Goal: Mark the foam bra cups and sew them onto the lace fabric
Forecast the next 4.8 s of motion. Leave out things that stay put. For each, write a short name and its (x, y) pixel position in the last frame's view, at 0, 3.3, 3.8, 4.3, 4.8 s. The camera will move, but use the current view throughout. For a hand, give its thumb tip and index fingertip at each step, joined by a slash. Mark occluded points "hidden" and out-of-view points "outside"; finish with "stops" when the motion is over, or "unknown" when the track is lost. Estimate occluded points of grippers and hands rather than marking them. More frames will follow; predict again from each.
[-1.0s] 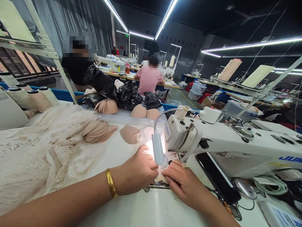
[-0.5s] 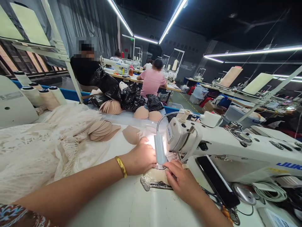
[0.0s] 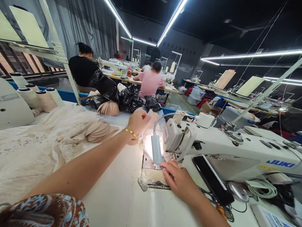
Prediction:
cream lace fabric piece: hidden (32, 152) (12, 95) (57, 190) outside
small thread snips: hidden (196, 214) (196, 214) (198, 189) (151, 226)

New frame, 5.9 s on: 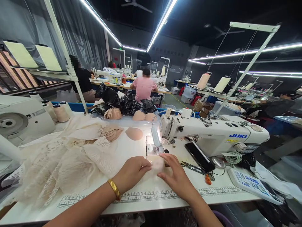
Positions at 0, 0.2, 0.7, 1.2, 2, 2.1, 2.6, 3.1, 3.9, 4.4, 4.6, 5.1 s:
cream lace fabric piece: (154, 166) (151, 180) (147, 191) (140, 189) (140, 176) (141, 175) (141, 181) (146, 197) (151, 159) (153, 159) stops
beige foam bra cup: hidden hidden hidden hidden hidden (113, 130) (141, 161) (138, 184) (150, 157) (153, 155) (153, 155) (153, 153)
left hand: (150, 167)/(152, 171) (151, 170)/(152, 173) (154, 171)/(153, 169) (145, 164)/(133, 169) (123, 128)/(119, 126) (122, 123)/(120, 124) (135, 155)/(134, 156) (149, 173)/(150, 164) (144, 157)/(146, 161) (148, 156)/(148, 162) (148, 156)/(149, 161) (151, 156)/(154, 160)
right hand: (159, 172)/(158, 158) (162, 168)/(159, 154) (152, 173)/(151, 163) (149, 169)/(151, 175) (149, 157)/(151, 165) (151, 156)/(151, 163) (154, 158)/(153, 157) (157, 168)/(150, 161) (161, 155)/(155, 160) (164, 159)/(156, 162) (164, 160)/(156, 162) (163, 158)/(156, 158)

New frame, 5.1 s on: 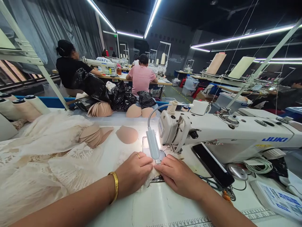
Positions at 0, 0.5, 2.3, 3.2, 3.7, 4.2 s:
cream lace fabric piece: (151, 169) (148, 166) outside outside outside (159, 191)
beige foam bra cup: (150, 163) (147, 155) outside outside (157, 218) (156, 172)
left hand: (148, 169)/(151, 174) (153, 160)/(152, 166) (126, 209)/(131, 193) (132, 205)/(141, 200) outside unknown
right hand: (164, 170)/(155, 170) (165, 164)/(158, 164) unknown

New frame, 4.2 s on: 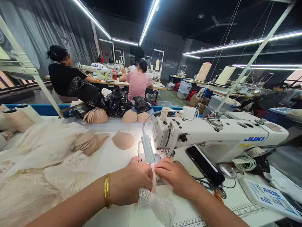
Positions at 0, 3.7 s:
cream lace fabric piece: (156, 195) (154, 170)
beige foam bra cup: (152, 177) (152, 167)
right hand: (162, 172)/(153, 174) (167, 174)/(154, 166)

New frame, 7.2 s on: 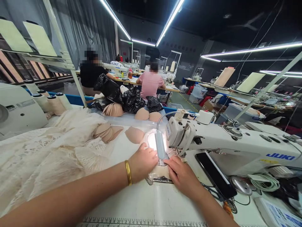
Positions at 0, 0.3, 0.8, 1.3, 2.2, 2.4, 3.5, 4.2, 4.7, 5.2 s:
cream lace fabric piece: (94, 158) (94, 158) (99, 164) (139, 208) (131, 198) (138, 193) (136, 190) (141, 209) (149, 181) (154, 166)
beige foam bra cup: hidden hidden hidden hidden hidden hidden (135, 133) (126, 213) (144, 178) (153, 161)
right hand: (172, 166)/(165, 166) (171, 169)/(165, 167) (154, 199)/(145, 195) (149, 185)/(144, 186) (156, 178)/(154, 184) (155, 166)/(154, 174) (154, 166)/(152, 168) (147, 196)/(143, 183) unknown

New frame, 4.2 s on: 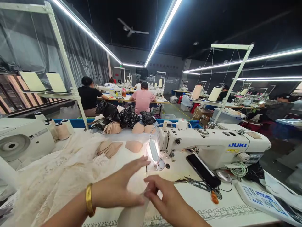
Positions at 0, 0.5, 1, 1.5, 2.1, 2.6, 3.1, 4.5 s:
cream lace fabric piece: (144, 202) (149, 183) (152, 173) (154, 176) (153, 173) (154, 172) (155, 166) (148, 194)
beige foam bra cup: (133, 205) (145, 181) (152, 168) (154, 170) (153, 167) (152, 159) (151, 156) (151, 206)

